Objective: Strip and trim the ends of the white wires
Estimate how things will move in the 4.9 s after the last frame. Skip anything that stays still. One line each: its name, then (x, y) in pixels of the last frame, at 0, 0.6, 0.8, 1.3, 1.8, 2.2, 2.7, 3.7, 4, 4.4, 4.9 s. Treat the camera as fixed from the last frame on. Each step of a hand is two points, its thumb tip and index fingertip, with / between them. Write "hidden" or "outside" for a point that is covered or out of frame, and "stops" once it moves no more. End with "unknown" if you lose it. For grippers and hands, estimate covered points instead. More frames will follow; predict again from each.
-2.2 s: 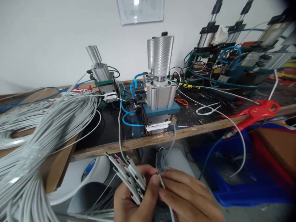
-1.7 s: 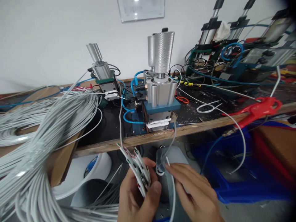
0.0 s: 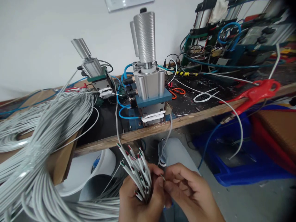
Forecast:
bundle of white wires: (138, 173) (139, 176) (138, 177) (152, 167) (140, 176) (139, 180) (140, 181) (144, 182) (137, 174) (87, 183) (91, 160)
single white wire: (164, 185) (163, 185) (162, 185) (171, 195) (166, 198) (165, 199) (165, 201) (168, 204) (168, 203) (154, 156) (151, 145)
left hand: (164, 173)/(164, 177) (161, 175)/(161, 180) (160, 176)/(160, 179) (166, 180)/(168, 187) (164, 171)/(161, 185) (161, 176)/(159, 181) (158, 177)/(158, 188) (169, 178)/(163, 182) (164, 173)/(157, 184) (132, 156)/(129, 160) (131, 137)/(129, 143)
right hand: (164, 177)/(163, 189) (163, 180)/(160, 189) (165, 182)/(161, 190) (173, 178)/(175, 196) (161, 177)/(158, 193) (160, 180)/(156, 190) (162, 185)/(156, 188) (166, 188)/(161, 191) (169, 194)/(159, 194) (159, 140)/(150, 136) (156, 125)/(146, 122)

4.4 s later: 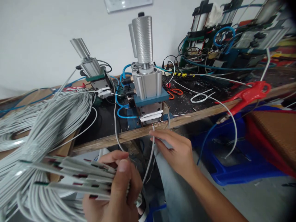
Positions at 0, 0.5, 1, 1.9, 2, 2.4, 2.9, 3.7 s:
bundle of white wires: (86, 179) (90, 156) (93, 160) (104, 157) (100, 160) (92, 159) (129, 161) (137, 163)
single white wire: (152, 154) (148, 144) (149, 145) (149, 145) (149, 145) (149, 145) (158, 178) (145, 186)
left hand: (130, 153)/(127, 157) (129, 135)/(127, 141) (128, 135)/(127, 142) (137, 137)/(127, 146) (136, 138)/(129, 147) (134, 141)/(131, 146) (157, 156)/(153, 158) (139, 169)/(145, 160)
right hand: (156, 138)/(148, 135) (153, 124)/(144, 121) (153, 124)/(144, 122) (154, 125)/(145, 123) (154, 125)/(145, 122) (154, 128)/(144, 124) (161, 172)/(148, 169) (150, 181)/(147, 183)

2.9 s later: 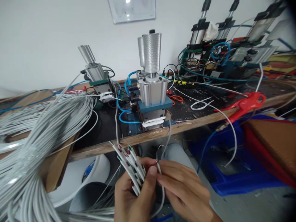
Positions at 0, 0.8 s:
bundle of white wires: (132, 168) (141, 170)
single white wire: (162, 187) (150, 196)
left hand: (162, 163)/(156, 166) (144, 177)/(148, 167)
right hand: (165, 181)/(152, 177) (154, 190)/(151, 193)

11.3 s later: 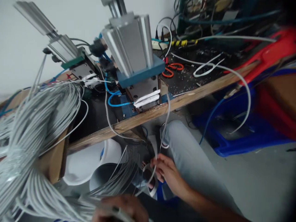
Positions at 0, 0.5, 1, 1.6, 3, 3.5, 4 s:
bundle of white wires: hidden (130, 153) (127, 163) (157, 162) (121, 158) (124, 163) (118, 154)
single white wire: (153, 171) (169, 154) (162, 168) hidden (170, 173) (166, 172) (161, 170)
right hand: (150, 159)/(150, 165) (169, 159)/(164, 176) unknown

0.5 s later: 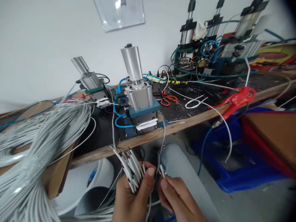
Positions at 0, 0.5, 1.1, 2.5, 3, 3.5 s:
bundle of white wires: (131, 170) (128, 178) (152, 181) (123, 174) (125, 179) (122, 169)
single white wire: (163, 176) (156, 185) hidden (163, 193) (159, 192) (155, 189)
left hand: (156, 166)/(155, 173) (153, 175)/(152, 178) (160, 194)/(161, 199) (151, 171)/(149, 176) (151, 174)/(150, 180) (151, 166)/(147, 172)

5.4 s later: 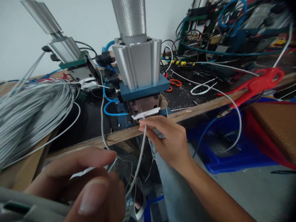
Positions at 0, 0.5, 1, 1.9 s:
single white wire: (142, 151) (141, 152) (148, 163) (148, 196)
right hand: (145, 126)/(137, 125) (145, 127)/(135, 126) (150, 154)/(136, 154) (161, 192)/(148, 191)

